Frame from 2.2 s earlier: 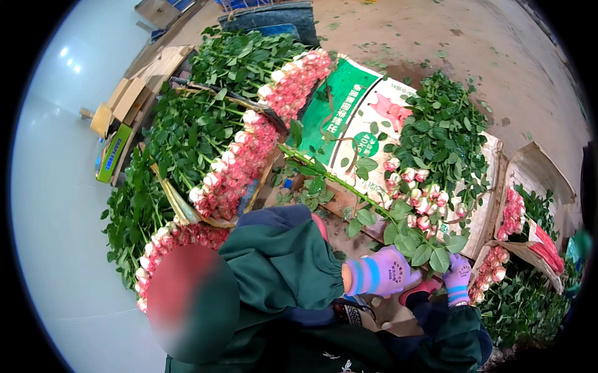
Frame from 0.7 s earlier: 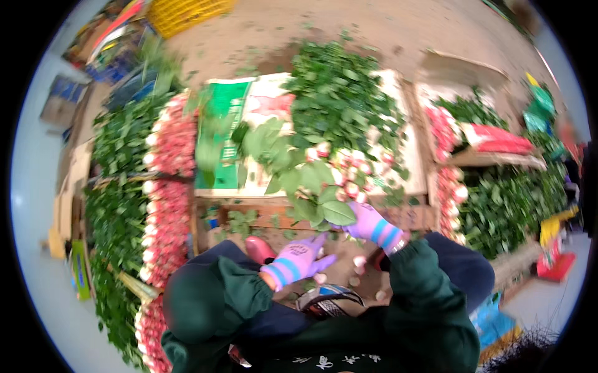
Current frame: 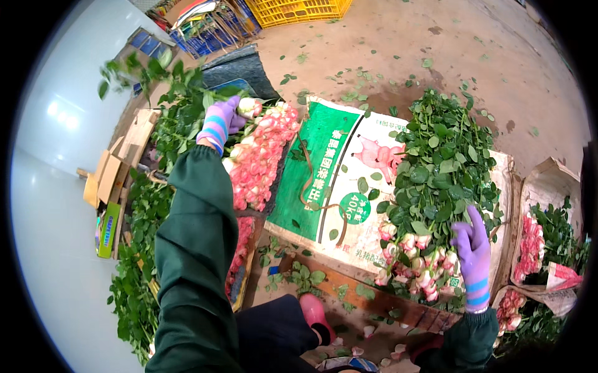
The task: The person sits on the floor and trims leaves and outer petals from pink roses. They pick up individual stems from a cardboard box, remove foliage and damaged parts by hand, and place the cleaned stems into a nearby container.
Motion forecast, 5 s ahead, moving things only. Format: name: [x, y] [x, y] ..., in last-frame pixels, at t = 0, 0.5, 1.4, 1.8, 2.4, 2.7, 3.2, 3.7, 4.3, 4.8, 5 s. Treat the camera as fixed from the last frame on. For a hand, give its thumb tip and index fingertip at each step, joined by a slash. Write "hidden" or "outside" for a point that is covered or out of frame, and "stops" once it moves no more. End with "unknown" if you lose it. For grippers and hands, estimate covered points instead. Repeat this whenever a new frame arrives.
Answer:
pink and white long-stem rose: hidden hidden [513, 244] [530, 225] [494, 319] [503, 306] [461, 293] [410, 246] [373, 290] [362, 292] [360, 293]
left hand: [239, 96]/[243, 110] [255, 98]/[240, 106] [404, 370]/[402, 347] [415, 348]/[413, 328] [420, 361]/[429, 345] [418, 368]/[448, 341] outside/[444, 366] outside/[418, 362] outside/[406, 365] outside/[412, 361] [383, 372]/[393, 364]
right hand: [462, 232]/[469, 209] [432, 243]/[450, 241] [499, 273]/[487, 268] [530, 254]/[518, 255] [473, 345]/[459, 339] [489, 331]/[471, 315] [458, 317]/[444, 311] [459, 323]/[460, 316] [441, 324]/[441, 316] [412, 320]/[411, 315] [399, 324]/[400, 324]

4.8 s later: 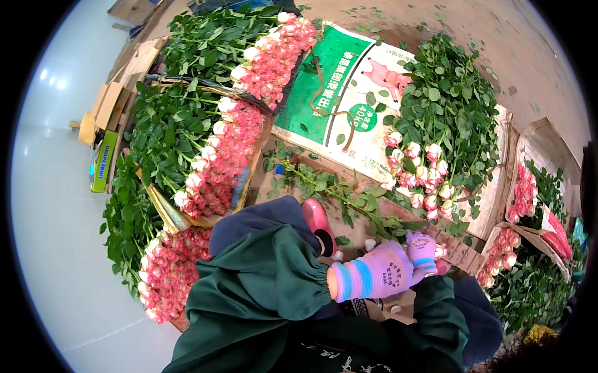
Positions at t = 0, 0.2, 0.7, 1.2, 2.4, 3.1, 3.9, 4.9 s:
pink and white long-stem rose: [363, 207] [362, 206] [368, 208] [469, 124] hidden hidden hidden hidden
pink and white long-stem rose: hidden hidden hidden hidden hidden [496, 155] [502, 192] [393, 185]
left hand: [400, 278]/[425, 265] [398, 276]/[407, 267] [396, 276]/[405, 262] [405, 262]/[398, 245] [384, 186]/[381, 153] [420, 222]/[418, 201] [446, 271]/[481, 217] [415, 280]/[436, 261]
right hand: [412, 241]/[410, 236] [399, 243]/[399, 244] [401, 229]/[398, 229] [413, 242]/[419, 231] [465, 201]/[469, 202] [491, 174]/[484, 178] [488, 220]/[477, 190] [438, 247]/[439, 238]

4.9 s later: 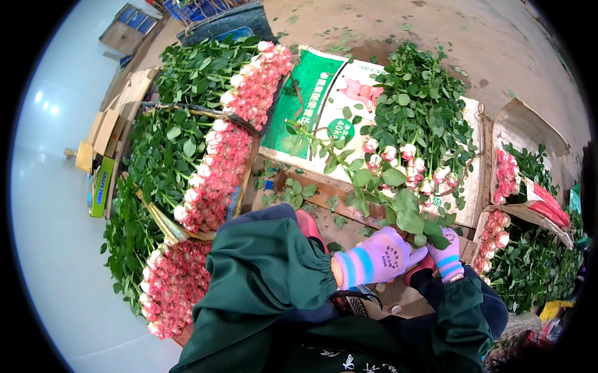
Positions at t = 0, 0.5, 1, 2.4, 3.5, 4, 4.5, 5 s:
pink and white long-stem rose: [376, 188] [350, 208] [336, 215] [170, 138] hidden hidden hidden hidden
pink and white long-stem rose: hidden hidden hidden hidden [447, 144] [456, 137] [477, 169] [473, 152]
left hand: [404, 268]/[421, 247] [397, 260]/[411, 250] [374, 260]/[385, 251] [206, 142]/[204, 149] [393, 210]/[386, 198] [401, 225]/[394, 213] [404, 235]/[396, 222] [413, 230]/[426, 170]
right hand: [427, 241]/[427, 232] [391, 245]/[392, 237] [365, 237]/[368, 233] [400, 240]/[405, 213] [430, 167]/[434, 167] [459, 152]/[454, 157] [471, 187]/[456, 198] [466, 168]/[449, 179]

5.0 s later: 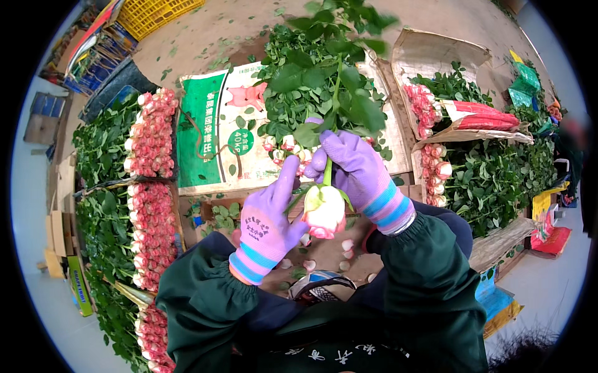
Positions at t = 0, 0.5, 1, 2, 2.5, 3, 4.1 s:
pink and white long-stem rose: [334, 112] [330, 125] [319, 140] [277, 196] [283, 205] [275, 214] [71, 222]
left hand: [314, 214]/[293, 155] [333, 235]/[344, 184] [329, 251]/[339, 220] [317, 257]/[330, 234] [313, 256]/[326, 235] [306, 262]/[314, 237] [124, 226]/[132, 224]
right hand: [332, 132]/[318, 152] [332, 141]/[309, 136] [380, 195]/[374, 187] [374, 203]/[375, 196] [348, 206]/[348, 204] [321, 212]/[323, 215] [193, 256]/[173, 222]

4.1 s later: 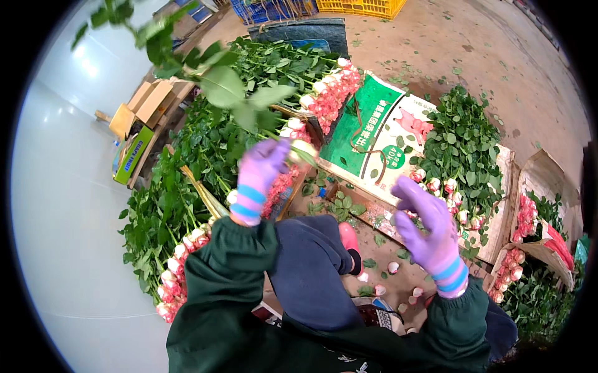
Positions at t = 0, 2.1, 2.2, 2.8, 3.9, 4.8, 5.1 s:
pink and white long-stem rose: hidden [499, 196] [499, 196] [505, 186] [396, 215] [376, 234] [377, 234]
left hand: [287, 145]/[290, 149] [446, 238]/[450, 219] [446, 238]/[453, 216] [453, 250]/[474, 209] [430, 280]/[440, 267] [421, 280]/[437, 266] [417, 287]/[428, 272]
right hand: [396, 218]/[402, 181] [494, 221]/[478, 212] [493, 223]/[477, 212] [500, 199]/[488, 190] [451, 263]/[450, 247] [407, 265]/[409, 265] [407, 257]/[405, 258]

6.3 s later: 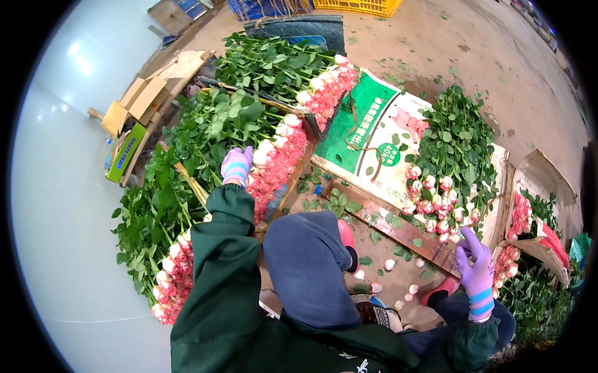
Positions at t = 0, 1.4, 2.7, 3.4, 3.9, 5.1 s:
pink and white long-stem rose: hidden [481, 183] [497, 201] [452, 190] [403, 186] [135, 260]
left hand: [250, 147]/[240, 153] [434, 226]/[431, 214] [471, 246]/[483, 212] [432, 277]/[446, 266] [409, 276]/[412, 265] [154, 282]/[153, 286]
right hand: [459, 251]/[465, 230] [466, 200]/[470, 205] [490, 201]/[476, 194] [451, 248]/[455, 247] [444, 253]/[446, 243] [394, 230]/[390, 204]

